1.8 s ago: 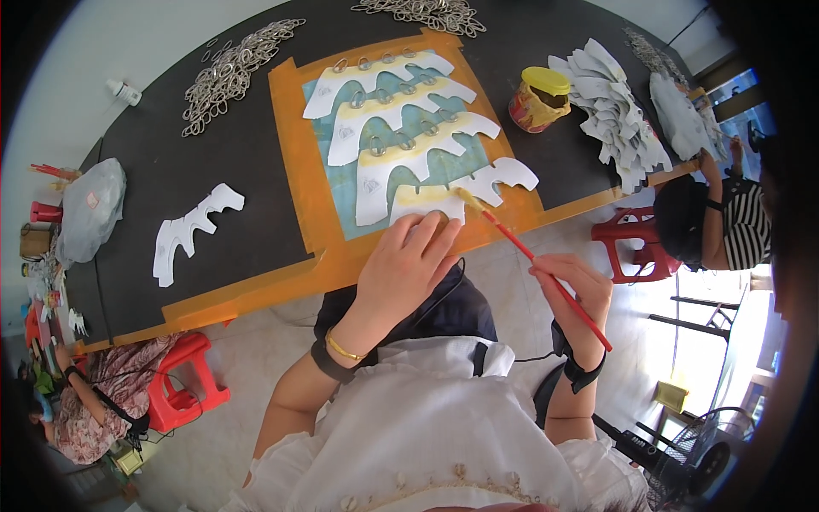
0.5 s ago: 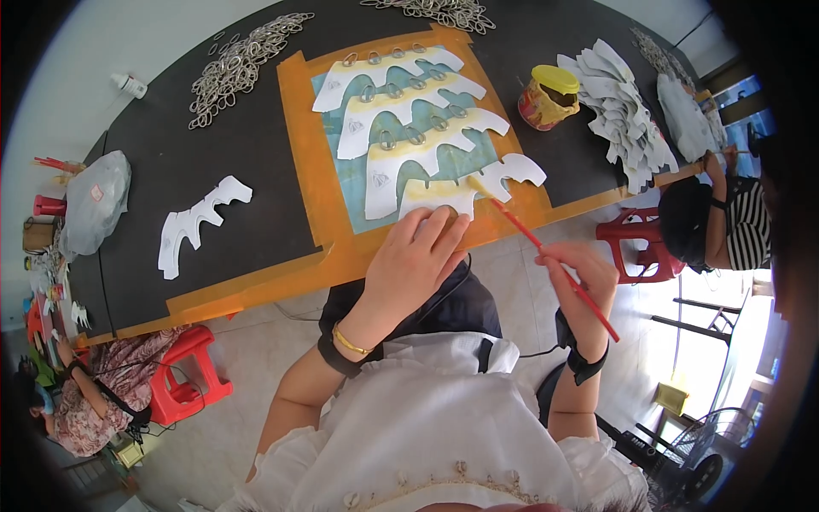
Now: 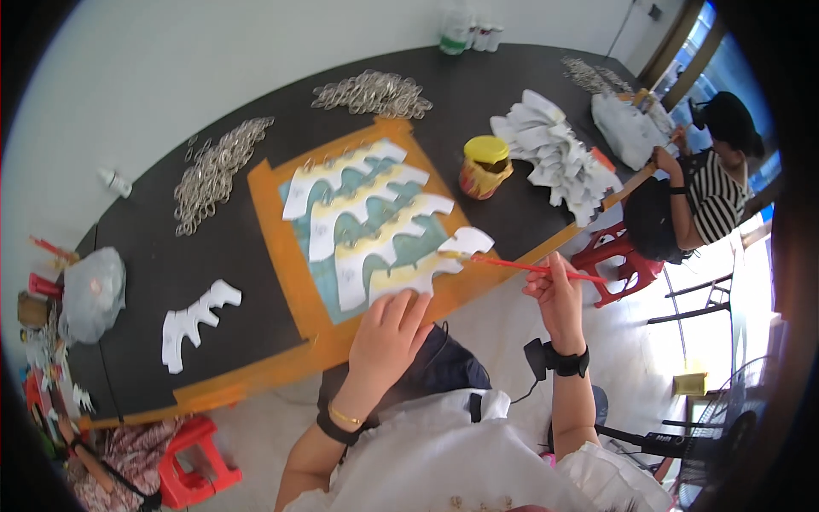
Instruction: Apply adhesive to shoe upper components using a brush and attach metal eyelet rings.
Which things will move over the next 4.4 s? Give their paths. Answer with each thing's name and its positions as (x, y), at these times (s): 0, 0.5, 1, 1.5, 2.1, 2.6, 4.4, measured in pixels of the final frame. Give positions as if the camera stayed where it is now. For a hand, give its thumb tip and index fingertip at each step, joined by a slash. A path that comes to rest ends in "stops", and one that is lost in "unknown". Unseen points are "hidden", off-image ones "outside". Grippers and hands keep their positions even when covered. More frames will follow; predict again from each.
red-handled glue brush: (525, 266) (571, 215) (584, 167) (557, 158) (587, 184) (603, 178) (510, 298)
right hand: (555, 255)/(541, 264) (599, 222)/(586, 218) (590, 159)/(583, 162) (547, 151)/(545, 155) (600, 172)/(587, 179) (625, 194)/(612, 177) (515, 306)/(501, 301)

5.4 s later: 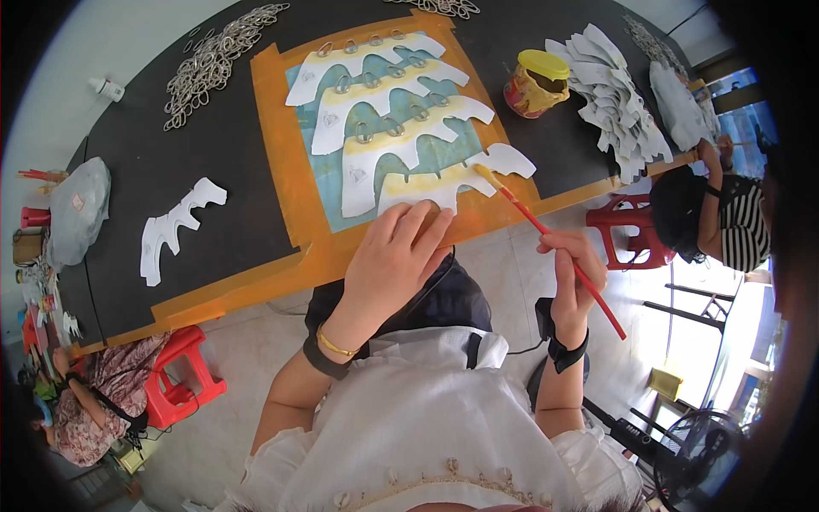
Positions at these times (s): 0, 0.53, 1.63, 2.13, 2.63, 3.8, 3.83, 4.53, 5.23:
left hand: (440, 249)/(451, 212) (483, 248)/(489, 206) unknown

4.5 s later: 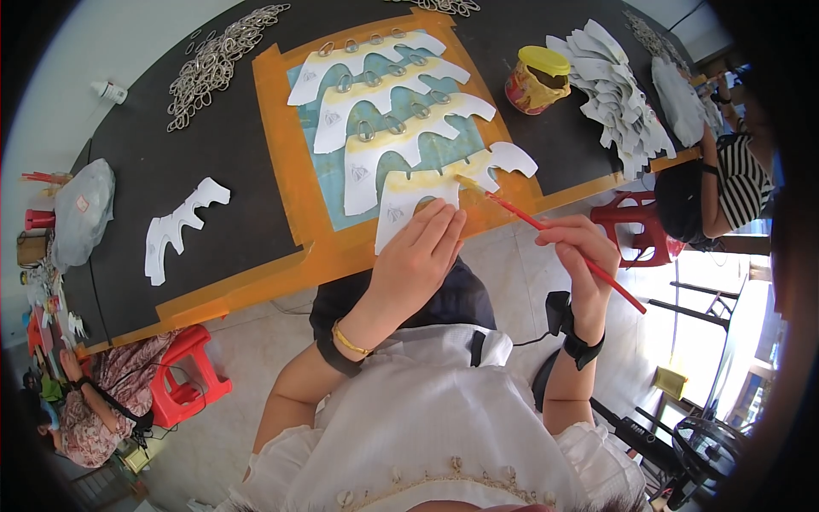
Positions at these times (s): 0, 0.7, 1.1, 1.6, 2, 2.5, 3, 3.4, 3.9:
red-handled glue brush: (554, 236) (543, 235) (555, 232) (543, 231) (570, 232) (582, 218) (642, 174) (647, 122) (640, 110)
right hand: (558, 250)/(543, 239) (557, 249)/(540, 238) (562, 247)/(544, 236) (557, 246)/(541, 235) (574, 246)/(562, 233) (582, 230)/(571, 216) (659, 185)/(644, 173) (655, 107)/(639, 112) (633, 93)/(620, 96)

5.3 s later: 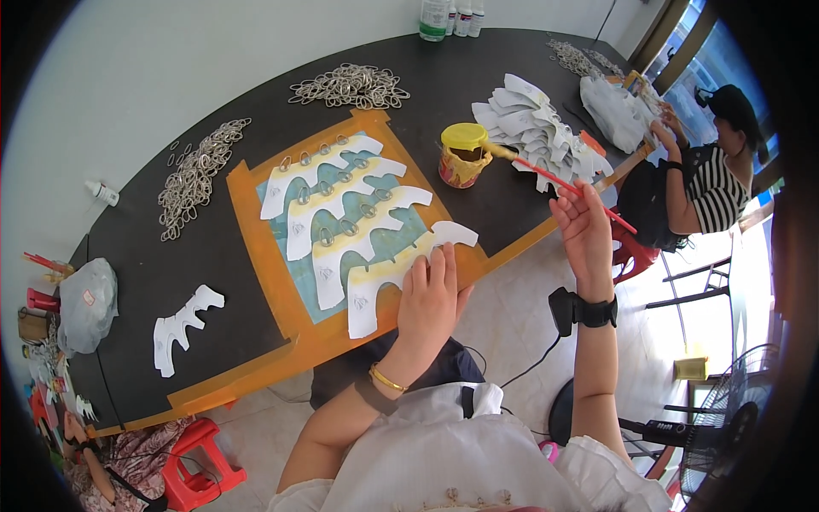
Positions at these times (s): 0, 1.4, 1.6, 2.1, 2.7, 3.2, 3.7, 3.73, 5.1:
red-handled glue brush: (563, 184) (519, 265) (522, 262) (526, 262) (522, 261) (527, 260) (525, 262) (527, 259) (522, 269)
right hand: (591, 189)/(573, 182) (529, 271)/(518, 262) (529, 268)/(520, 260) (533, 269)/(523, 261) (528, 265)/(516, 257) (530, 264)/(520, 256) (533, 267)/(522, 259) (534, 264)/(523, 256) (527, 277)/(516, 269)

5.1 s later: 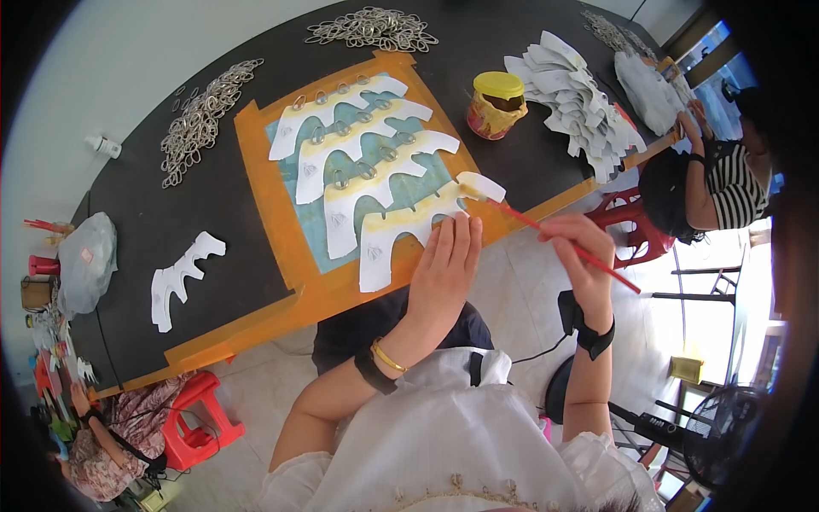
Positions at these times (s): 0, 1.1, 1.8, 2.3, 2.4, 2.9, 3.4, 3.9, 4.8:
red-handled glue brush: (552, 234) (540, 231) (522, 260) (520, 253) (518, 250) (518, 251) (510, 252) (519, 253) (529, 247)
left hand: (465, 268)/(474, 219) (465, 265)/(473, 218) (445, 278)/(442, 242) (441, 277)/(442, 241) (441, 277)/(442, 240) (442, 276)/(441, 238) (443, 277)/(442, 238) (443, 277)/(444, 238) (455, 269)/(453, 220)
right hand: (556, 243)/(545, 233) (549, 238)/(537, 227) (533, 270)/(521, 262) (529, 263)/(517, 254) (527, 260)/(516, 250) (523, 263)/(513, 253) (524, 261)/(512, 253) (523, 262)/(512, 254) (539, 258)/(528, 249)

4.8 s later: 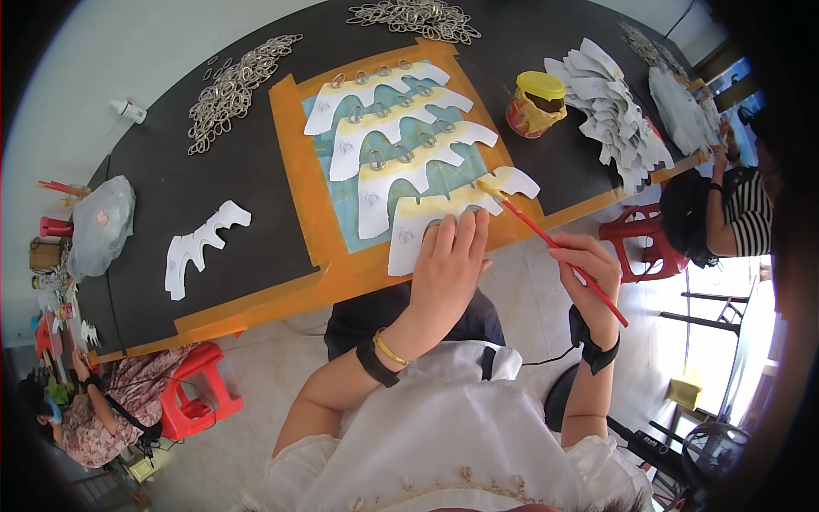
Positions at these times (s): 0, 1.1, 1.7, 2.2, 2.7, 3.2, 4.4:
red-handled glue brush: (555, 247) (576, 233) (579, 230) (630, 221) (532, 263) (497, 256) (604, 147)
left hand: (480, 262)/(485, 212) (476, 250)/(486, 207) (475, 238)/(494, 192) (478, 232)/(495, 191) (432, 272)/(424, 244) (426, 268)/(422, 243) (523, 119)/(536, 95)
right hand: (563, 259)/(554, 249) (581, 249)/(573, 236) (581, 246)/(573, 235) (644, 261)/(642, 245) (539, 276)/(527, 266) (509, 265)/(502, 254) (594, 142)/(590, 125)

